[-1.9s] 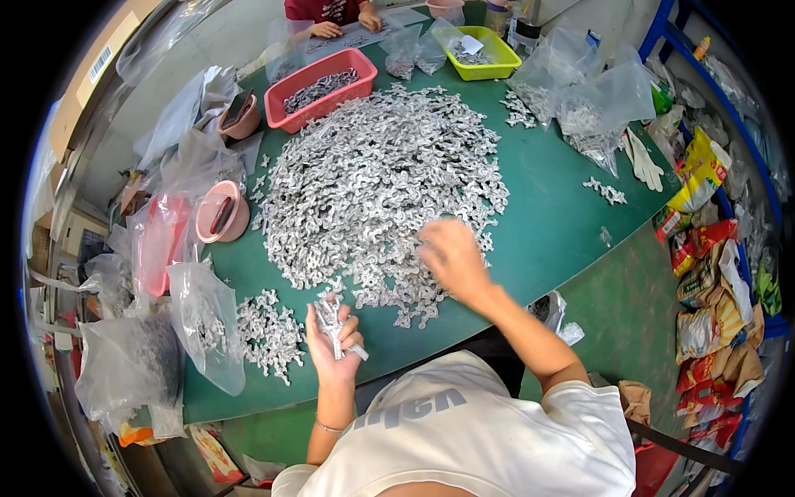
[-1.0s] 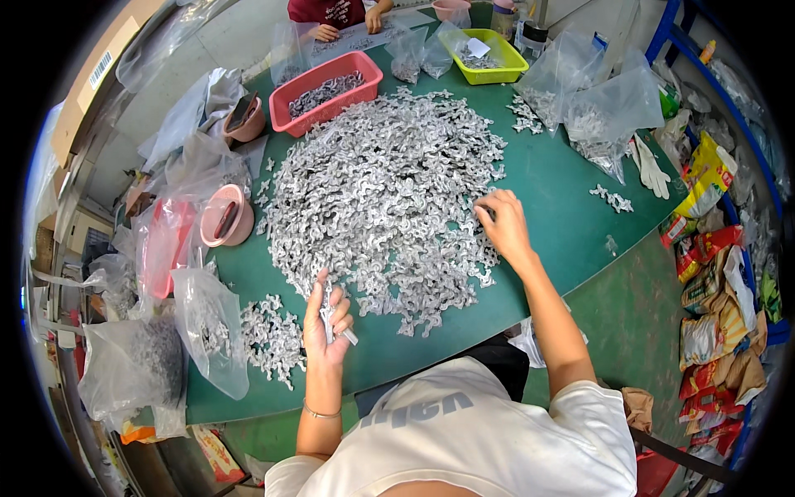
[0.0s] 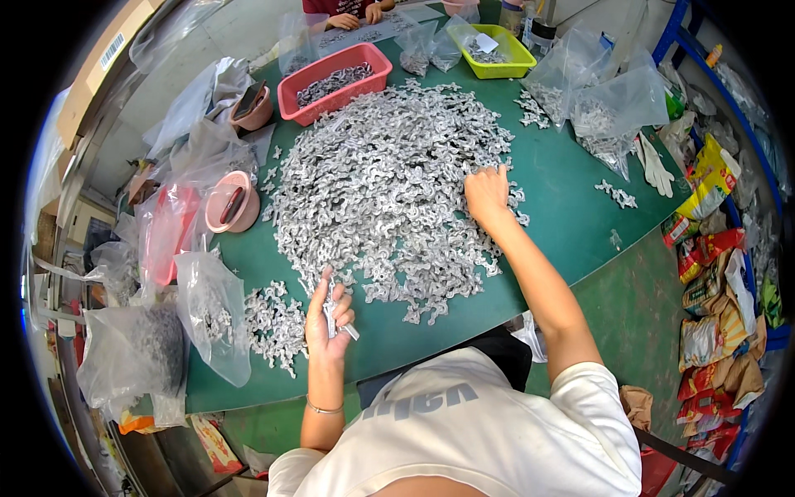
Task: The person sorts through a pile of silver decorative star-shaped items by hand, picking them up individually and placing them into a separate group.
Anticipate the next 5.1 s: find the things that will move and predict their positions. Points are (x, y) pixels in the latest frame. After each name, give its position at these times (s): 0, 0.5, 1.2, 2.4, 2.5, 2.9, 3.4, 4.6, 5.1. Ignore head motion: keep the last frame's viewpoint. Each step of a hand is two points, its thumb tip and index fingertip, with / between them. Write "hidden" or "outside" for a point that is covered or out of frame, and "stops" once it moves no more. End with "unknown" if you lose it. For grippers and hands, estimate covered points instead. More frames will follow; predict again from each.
bunch of silver metal strips: (333, 311) (325, 314) (237, 328) (171, 371) (170, 373) (284, 325) (392, 296) (218, 363) (194, 394)
silver metal strip: hidden hidden hidden hidden hidden (479, 213) (408, 303) hidden hidden
left hand: (320, 283)/(329, 269) (313, 286)/(321, 271) (215, 303)/(219, 288) (144, 347)/(142, 332) (143, 348)/(142, 336) (266, 293)/(277, 285) (366, 268)/(387, 260) (191, 340)/(196, 341) (164, 380)/(164, 373)
right hand: (476, 193)/(476, 192) (476, 196)/(477, 196) (481, 198)/(479, 198) (497, 176)/(502, 179) (508, 171)/(513, 175) (503, 214)/(497, 221) (427, 310)/(424, 316) (486, 212)/(484, 208) (506, 202)/(507, 201)

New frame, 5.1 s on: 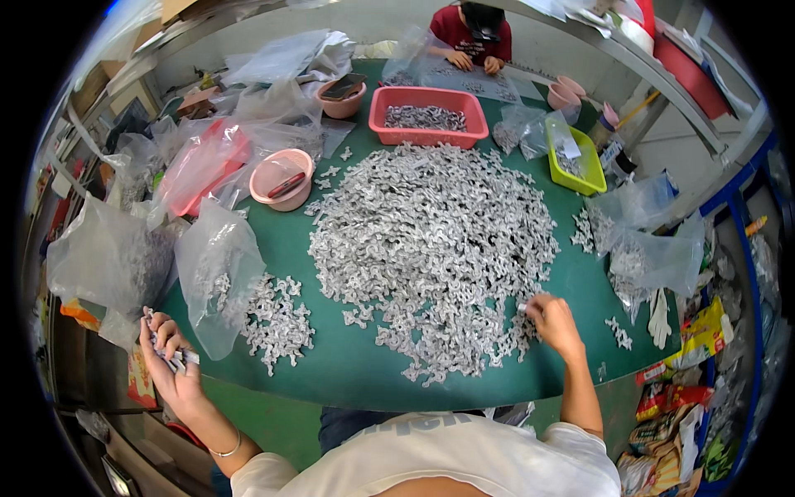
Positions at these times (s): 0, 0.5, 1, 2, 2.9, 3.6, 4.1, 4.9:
bunch of silver metal strips: (169, 350) (167, 370) (392, 362) (458, 383) (692, 312) hidden hidden hidden
left hand: (143, 320)/(146, 315) (142, 343)/(147, 340) (393, 335)/(401, 319) (462, 391)/(458, 359) (311, 338)/(291, 323) (308, 337)/(287, 319) (397, 359)/(399, 343) (433, 376)/(449, 356)
right hand: (532, 308)/(533, 307) (492, 162)/(489, 144) (431, 329)/(397, 324) (505, 387)/(467, 353) (706, 305)/(704, 296) (666, 245)/(657, 243) (668, 265)/(674, 253) (506, 347)/(498, 345)

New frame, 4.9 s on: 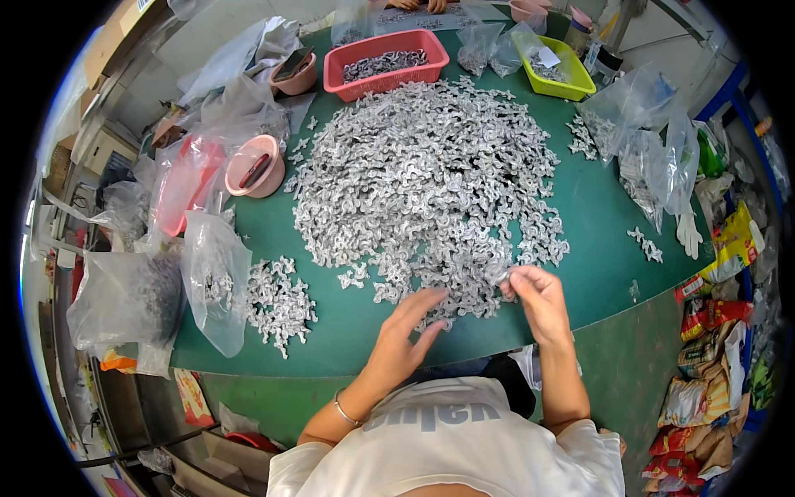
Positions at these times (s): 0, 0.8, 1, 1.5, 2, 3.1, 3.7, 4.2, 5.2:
silver star-shaped metal piece: (499, 277) (472, 341) (477, 344) (481, 345) (522, 354) (330, 300) hidden hidden hidden
silver star-shaped metal piece: hidden hidden hidden hidden hidden hidden (513, 281) (491, 302) (498, 337)
left hand: (436, 325)/(447, 298) (453, 345)/(457, 327) (456, 354)/(461, 334) (460, 354)/(463, 328) (500, 342)/(520, 327) (322, 302)/(320, 291) (381, 306)/(377, 287) (468, 331)/(464, 297) (476, 345)/(488, 324)
right hand: (512, 277)/(504, 277) (487, 353)/(491, 342) (492, 355)/(499, 338) (493, 358)/(501, 345) (512, 372)/(538, 362) (522, 290)/(522, 279) (508, 283)/(510, 277) (500, 309)/(504, 301) (510, 321)/(508, 321)

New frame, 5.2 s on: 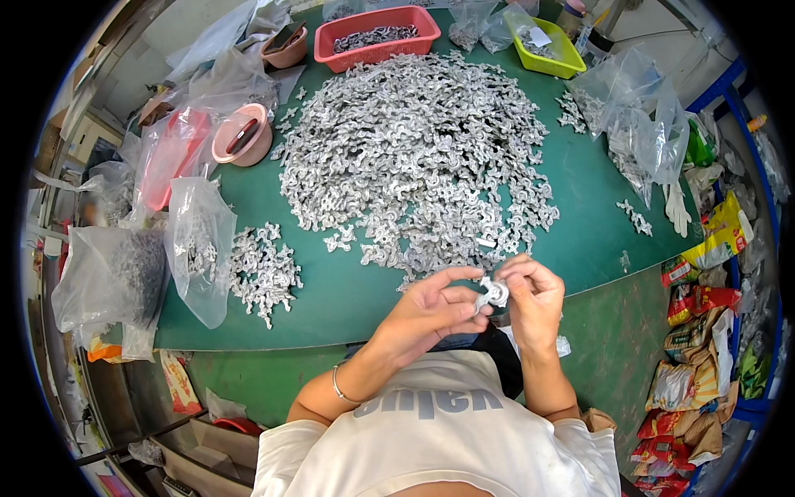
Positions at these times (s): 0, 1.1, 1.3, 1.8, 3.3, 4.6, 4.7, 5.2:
silver star-shaped metal piece: (492, 293) (418, 286) (412, 287) (417, 292) (396, 298) (275, 296) (282, 291) (414, 293)
silver star-shaped metal piece: hidden (457, 260) (459, 269) (471, 282) (300, 287) stops
silver star-shaped metal piece: hidden hidden hidden hidden hidden (434, 240) (442, 242) (442, 258)
left hand: (469, 300)/(481, 280) (451, 280)/(443, 253) (445, 279)/(443, 265) (453, 287)/(454, 273) (430, 286)/(429, 268) (284, 286)/(266, 274) (293, 280)/(279, 267) (438, 288)/(431, 262)
right hand: (503, 277)/(501, 277) (482, 257)/(480, 251) (477, 274)/(477, 261) (480, 298)/(484, 279) (470, 268)/(466, 265) (437, 239)/(441, 231) (445, 233)/(450, 229) (461, 239)/(452, 241)

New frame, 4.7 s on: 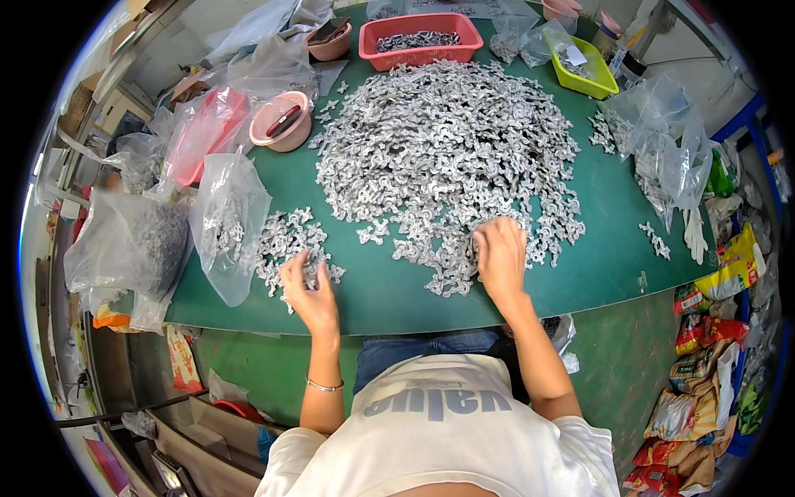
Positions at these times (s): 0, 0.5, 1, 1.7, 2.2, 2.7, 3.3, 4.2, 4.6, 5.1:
silver star-shaped metal piece: (311, 276) (444, 291) (431, 299) (365, 291) (310, 284) (429, 296) (430, 309) (448, 331) (421, 323) (431, 293)
silver star-shaped metal piece: (477, 244) (479, 257) (481, 277) (408, 273) (368, 258) (333, 244) stops
silver star-shaped metal piece: hidden hidden hidden hidden (512, 248) (482, 290) (490, 299) (455, 324) hidden hidden
silver star-shaped metal piece: hidden hidden hidden hidden hidden hidden hidden hidden (454, 265) (473, 279)
left hand: (323, 267)/(310, 252) (468, 288)/(463, 263) (462, 286)/(463, 276) (390, 279)/(393, 270) (319, 270)/(314, 258) (457, 282)/(463, 254) (467, 304)/(465, 295) (456, 290)/(483, 319) (430, 298)/(446, 309) (455, 287)/(459, 272)
right hand: (477, 236)/(482, 233) (494, 242)/(485, 244) (496, 285)/(491, 260) (505, 256)/(504, 243) (509, 242)/(509, 240) (496, 281)/(490, 277) (504, 294)/(498, 288) (470, 303)/(472, 293) (455, 266)/(456, 253) (492, 284)/(486, 269)

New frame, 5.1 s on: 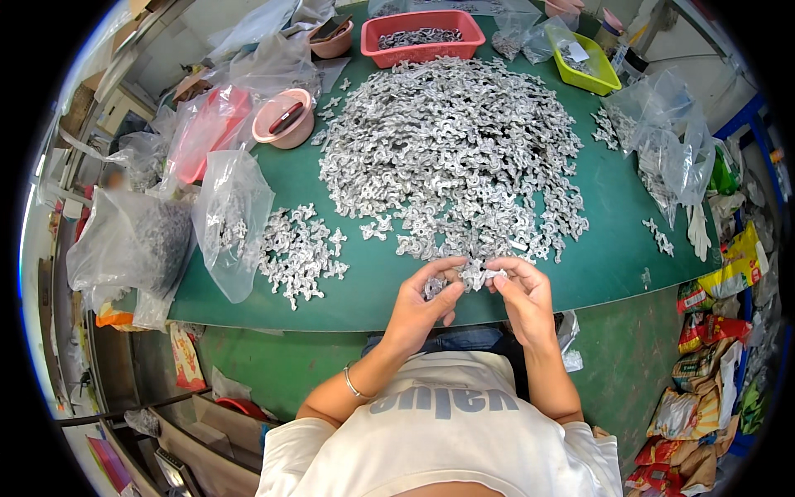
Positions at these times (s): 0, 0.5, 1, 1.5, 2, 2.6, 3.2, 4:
silver star-shaped metal piece: (434, 288) (430, 294) (436, 294) (434, 292) (438, 289) (450, 304) (454, 307) (424, 305)
silver star-shaped metal piece: (476, 275) (481, 284) (482, 290) (473, 292) (480, 301) (499, 310) (494, 312) hidden
left hand: (458, 283)/(462, 267) (464, 289)/(464, 282) (463, 285)/(468, 281) (451, 278)/(469, 280) (464, 280)/(477, 286) (486, 314)/(496, 299) (486, 315)/(488, 304) (428, 275)/(435, 270)
right hand: (495, 279)/(489, 264) (497, 290)/(497, 283) (503, 277)/(498, 286) (495, 290)/(489, 296) (492, 316)/(490, 319) (497, 329)/(502, 326) (490, 330)/(498, 324) (490, 257)/(493, 250)

